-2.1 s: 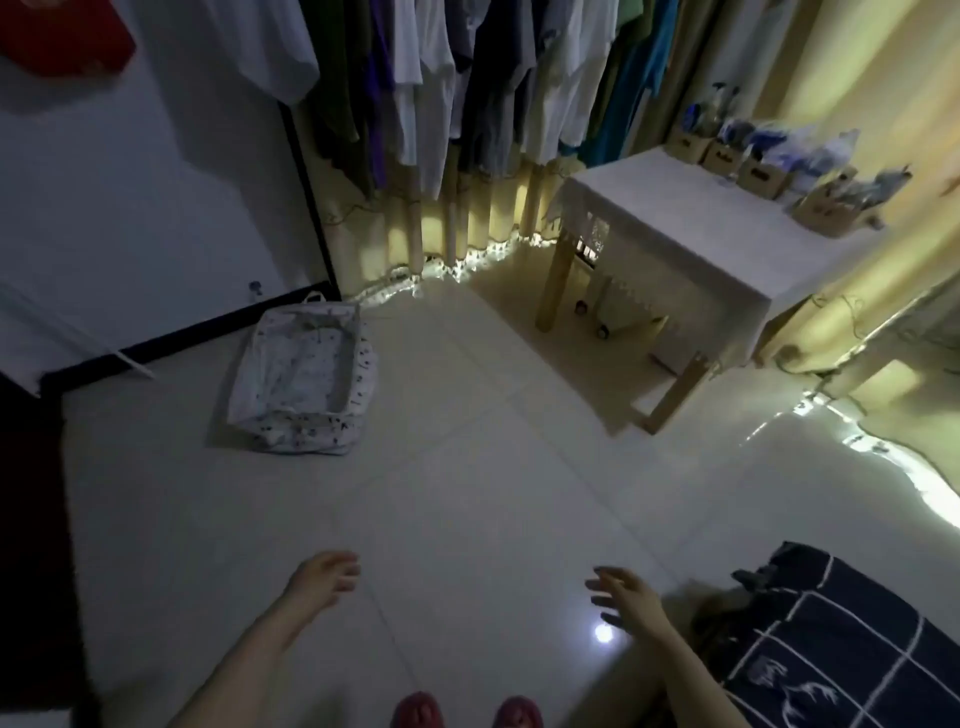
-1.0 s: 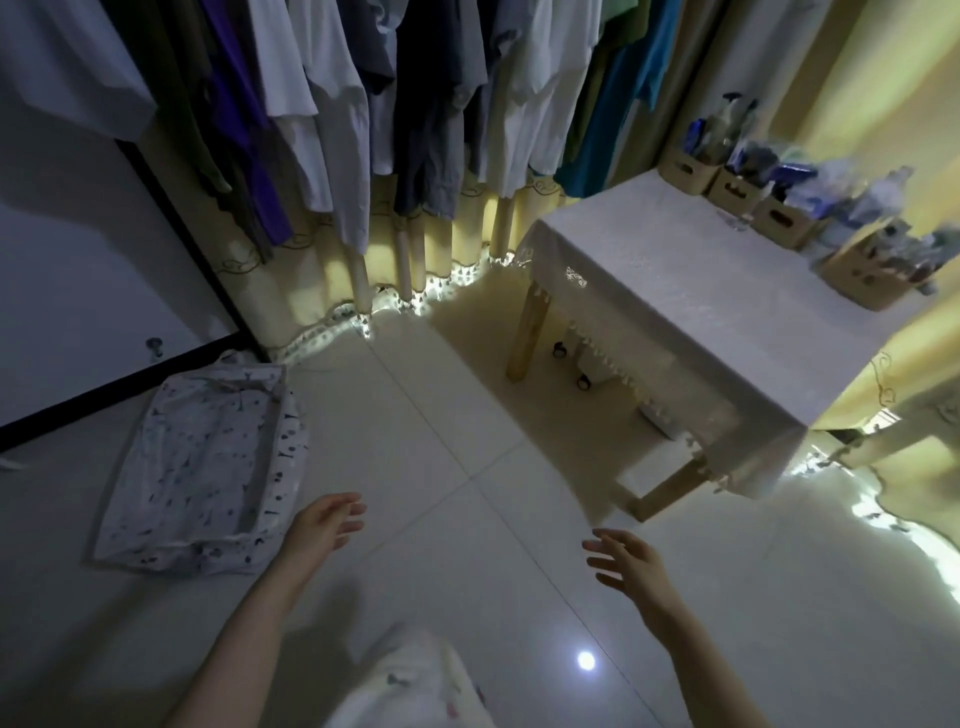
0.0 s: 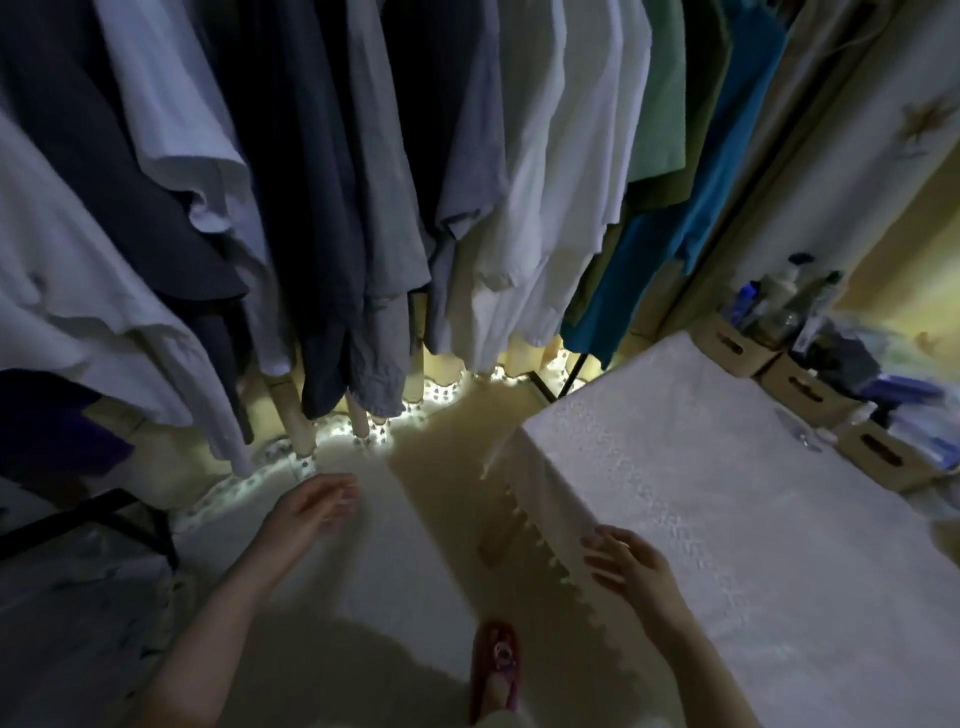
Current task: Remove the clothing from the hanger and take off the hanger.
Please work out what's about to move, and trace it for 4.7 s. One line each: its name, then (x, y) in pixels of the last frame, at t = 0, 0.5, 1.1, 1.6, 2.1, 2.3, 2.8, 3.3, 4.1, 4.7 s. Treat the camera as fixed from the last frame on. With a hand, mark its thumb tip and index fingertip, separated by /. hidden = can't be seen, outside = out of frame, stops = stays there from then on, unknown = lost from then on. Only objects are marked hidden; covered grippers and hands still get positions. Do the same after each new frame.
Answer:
bunch of navy, grey, white and mint shirts on hangers: (442, 188) (442, 188) (398, 187) (403, 190) (437, 170) (438, 173) (448, 164) (439, 135) (476, 176) (691, 284)
left hand: (336, 493)/(353, 485) (360, 210)/(388, 211) outside outside outside outside outside outside outside (859, 226)/(824, 182)
right hand: (602, 539)/(593, 537) (593, 233)/(576, 231) outside outside outside outside outside outside (486, 14)/outside (824, 266)/(792, 220)

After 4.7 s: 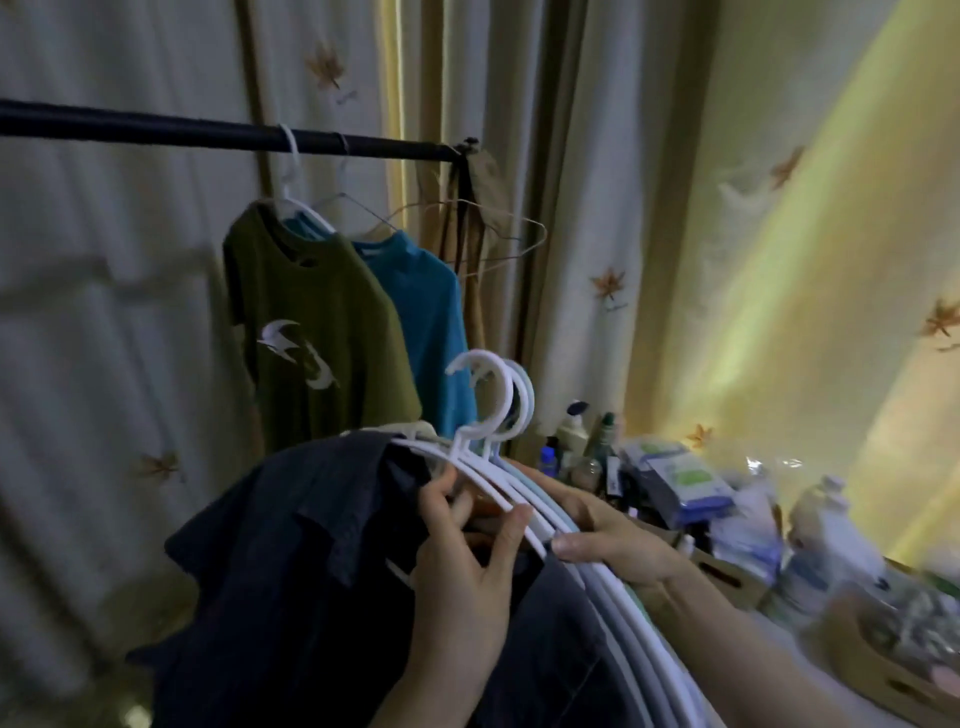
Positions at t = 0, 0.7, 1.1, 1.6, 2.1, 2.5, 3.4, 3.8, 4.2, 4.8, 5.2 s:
bunch of navy, grey, white and mint shirts on hangers: (405, 600) (510, 674) (513, 579) stops
olive and teal shirts: (345, 330) (345, 330) (345, 330) (370, 367) (359, 356) (409, 408) (552, 693) (385, 659) stops
white plastic hanger: (288, 201) (288, 201) (288, 201) (287, 197) (309, 181) (362, 219) (607, 605) (591, 615) hidden hidden hidden
left hand: (528, 514)/(477, 469) (623, 633)/(618, 613) (565, 532)/(577, 522) (350, 242)/(341, 220) (340, 236)/(329, 208) (325, 230)/(304, 187) (578, 605)/(555, 595) (408, 632)/(419, 616) outside unknown
right hand: (526, 546)/(494, 469) (664, 656)/(666, 628) (633, 553)/(625, 551) (367, 253)/(399, 222) (379, 236)/(376, 220) (446, 294)/(432, 277) (703, 715)/(704, 713) (561, 574)/(550, 577) (203, 623)/(178, 633) outside unknown

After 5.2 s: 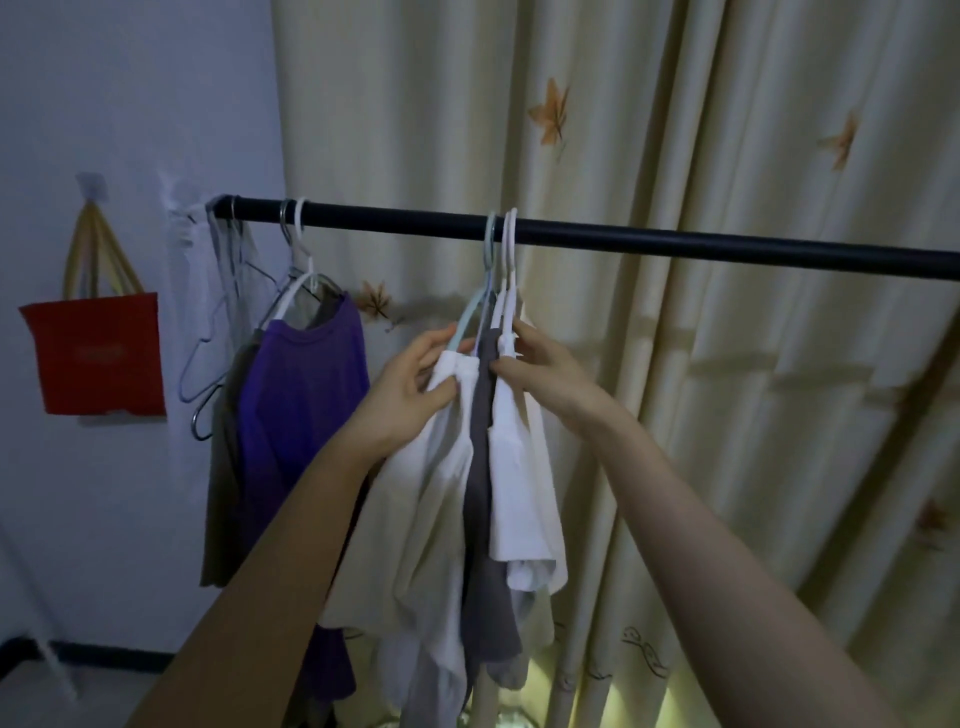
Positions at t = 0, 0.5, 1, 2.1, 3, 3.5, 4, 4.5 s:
bunch of white and grey shirts: (465, 510) (472, 505) (531, 500) hidden outside outside hidden outside
dark grey T-shirt: (483, 525) (517, 521) (607, 582) hidden outside outside stops
small white T-shirt: (525, 495) (541, 470) (631, 509) hidden hidden hidden hidden hidden
pale blue plastic hanger: (483, 297) (482, 293) (550, 270) hidden outside hidden hidden hidden
white plastic hanger: (502, 300) (501, 295) (563, 272) hidden hidden hidden hidden hidden
white plastic hanger: (513, 303) (506, 292) (573, 271) hidden hidden hidden hidden hidden
left hand: (461, 378)/(466, 330) (471, 350)/(474, 321) (485, 322)/(479, 282) outside outside outside outside outside
right hand: (499, 363)/(482, 325) (459, 317)/(482, 309) (536, 311)/(552, 275) unknown

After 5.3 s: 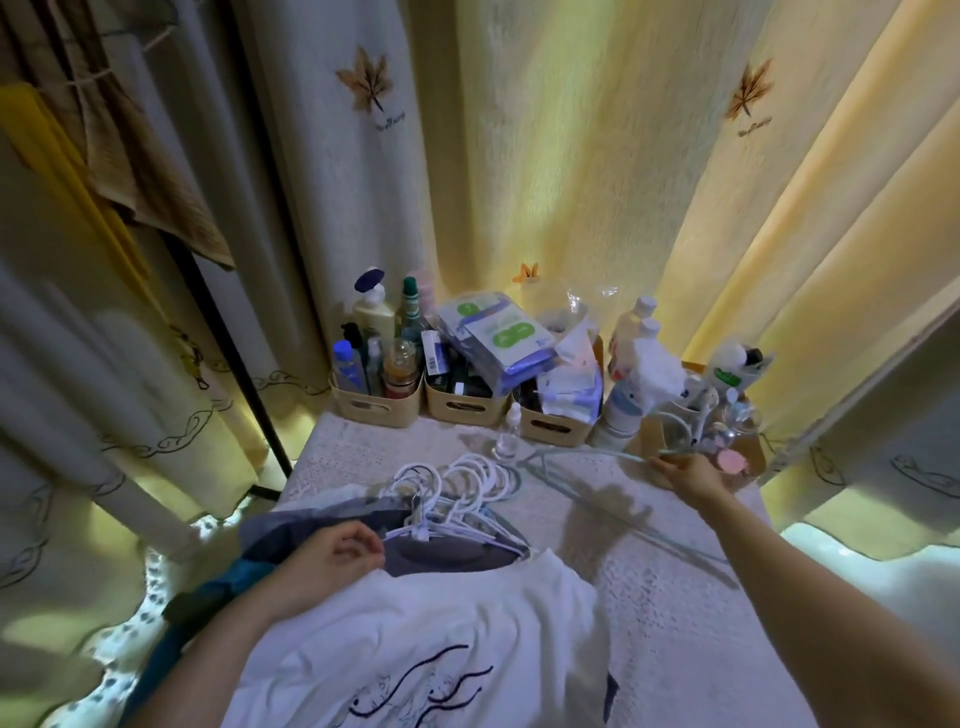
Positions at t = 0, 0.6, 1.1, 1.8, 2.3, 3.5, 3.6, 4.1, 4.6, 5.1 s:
bunch of white and grey shirts: (435, 645) (435, 645) (407, 668) (406, 666) (413, 676) (420, 652) (419, 649) (426, 637) (414, 672) (424, 698)
thin wire hanger: hidden hidden (407, 534) (391, 544) (396, 554) (638, 476) (651, 476) (634, 458) (628, 472) (622, 492)
left hand: (380, 562)/(380, 556) (381, 560)/(376, 552) (335, 580)/(339, 563) (338, 547)/(329, 556) (382, 553)/(379, 555) (372, 529)/(377, 527) (375, 531)/(382, 530) (371, 528)/(381, 523) (379, 594)/(379, 601) (358, 540)/(354, 512)
right hand: (647, 458)/(648, 464) (654, 450)/(666, 446) (455, 536)/(449, 524) (452, 545)/(458, 542) (476, 578)/(479, 576) (661, 462)/(661, 470) (674, 464)/(670, 467) (649, 451)/(646, 457) (627, 467)/(622, 462) (468, 538)/(469, 517)

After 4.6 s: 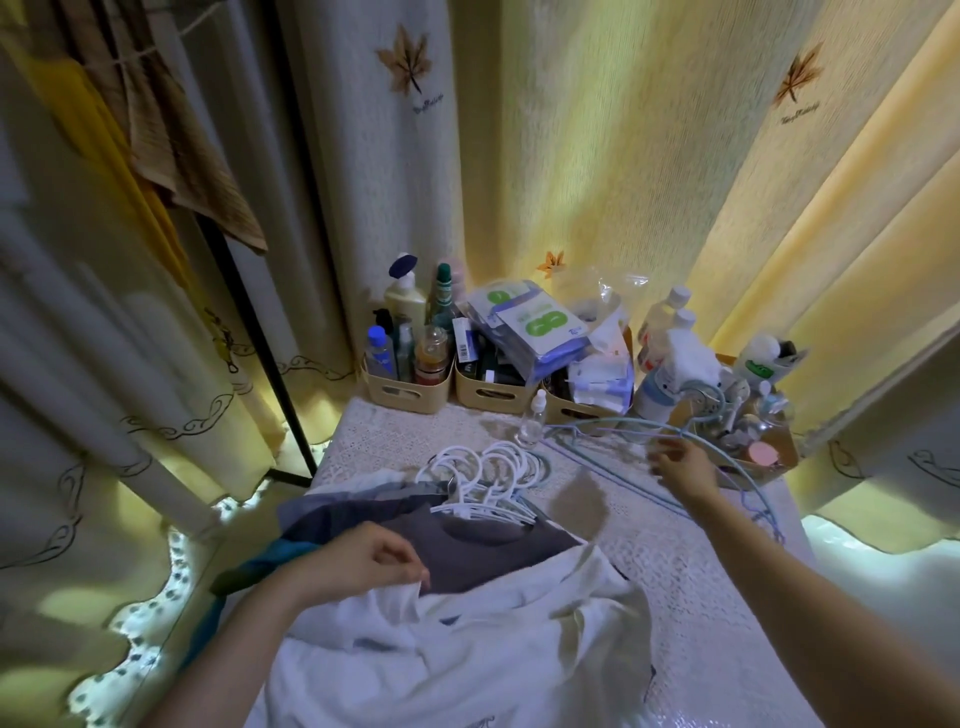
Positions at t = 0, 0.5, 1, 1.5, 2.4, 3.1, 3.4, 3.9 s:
bunch of white and grey shirts: (458, 653) (462, 707) stops
dark grey T-shirt: (480, 552) (480, 552) (453, 589) (456, 595) (442, 569) (440, 576) (453, 568) (468, 573)
white plastic hanger: (473, 509) (466, 514) (453, 520) (484, 537) (455, 481) (533, 488) (695, 467) (663, 472)
left hand: (428, 576)/(429, 584) (401, 524)/(396, 497) (433, 531)/(441, 507) (482, 518)/(465, 527) (407, 454)/(413, 475) (431, 519)/(436, 499) (428, 523)/(436, 511) (436, 534)/(446, 523)
right hand: (662, 457)/(655, 452) (508, 524)/(507, 504) (492, 526)/(489, 519) (544, 560)/(555, 550) (607, 584)/(612, 573) (544, 476)/(548, 491) (713, 459)/(710, 467) (691, 448)/(705, 455)

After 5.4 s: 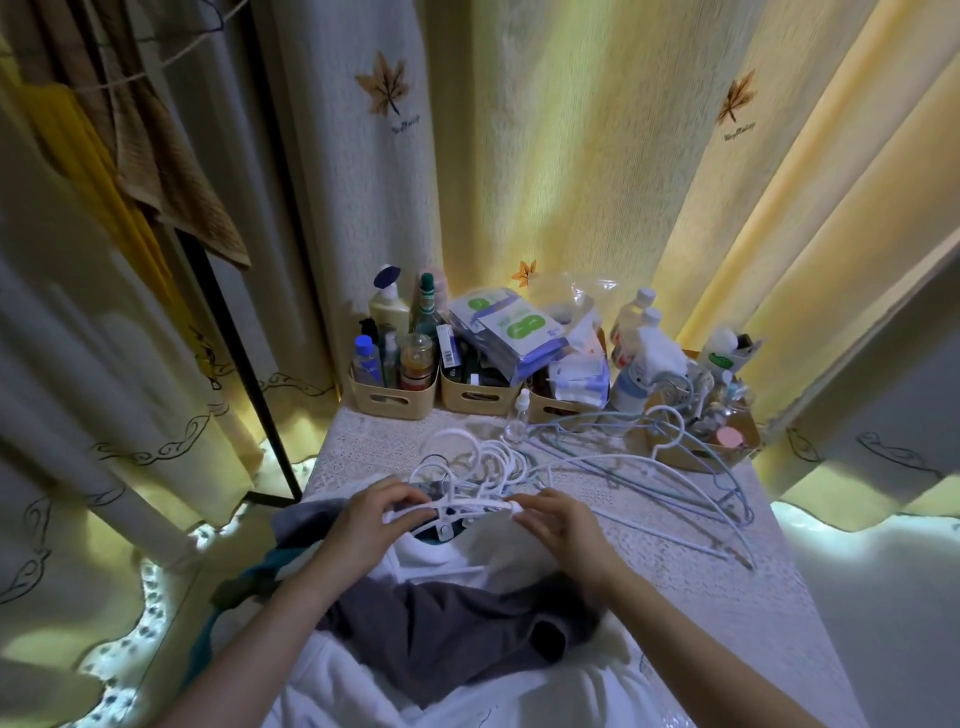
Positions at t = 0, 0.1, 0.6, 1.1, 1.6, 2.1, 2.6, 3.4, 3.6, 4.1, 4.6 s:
olive and teal shirts: (243, 585) (243, 585) (243, 585) (243, 585) (243, 585) (243, 585) (243, 585) (243, 585) (466, 559) stops
dark grey T-shirt: (450, 633) (450, 633) (450, 633) (450, 633) (450, 633) (522, 650) (477, 700) (493, 688) stops
small white T-shirt: (473, 558) (470, 561) (480, 548) (480, 548) (507, 536) (473, 591) (446, 635) (468, 623) stops
white plastic hanger: (458, 507) (462, 510) (428, 452) (532, 474) (639, 472) (632, 466) (652, 474) (652, 474) (652, 474) (652, 474) hidden
white plastic hanger: hidden hidden hidden hidden hidden (446, 518) (446, 518) (467, 529) (466, 512) (457, 502) (584, 479)
left hand: (431, 515)/(434, 512) (450, 514)/(453, 512) (369, 463)/(378, 465) (436, 493)/(435, 478) (424, 532)/(429, 521) (447, 669)/(461, 663) (396, 567)/(393, 541) (468, 528)/(469, 526) (437, 503)/(436, 523) (419, 486)/(413, 511) (427, 521)/(424, 503)
right hand: (516, 514)/(507, 497) (497, 525)/(486, 499) (585, 526)/(567, 504) (543, 450)/(540, 464) (664, 461)/(660, 471) (625, 459)/(629, 451) (538, 669)/(523, 658) (507, 532)/(498, 522) (536, 522)/(527, 513) (607, 487)/(582, 472) (598, 458)/(591, 461)

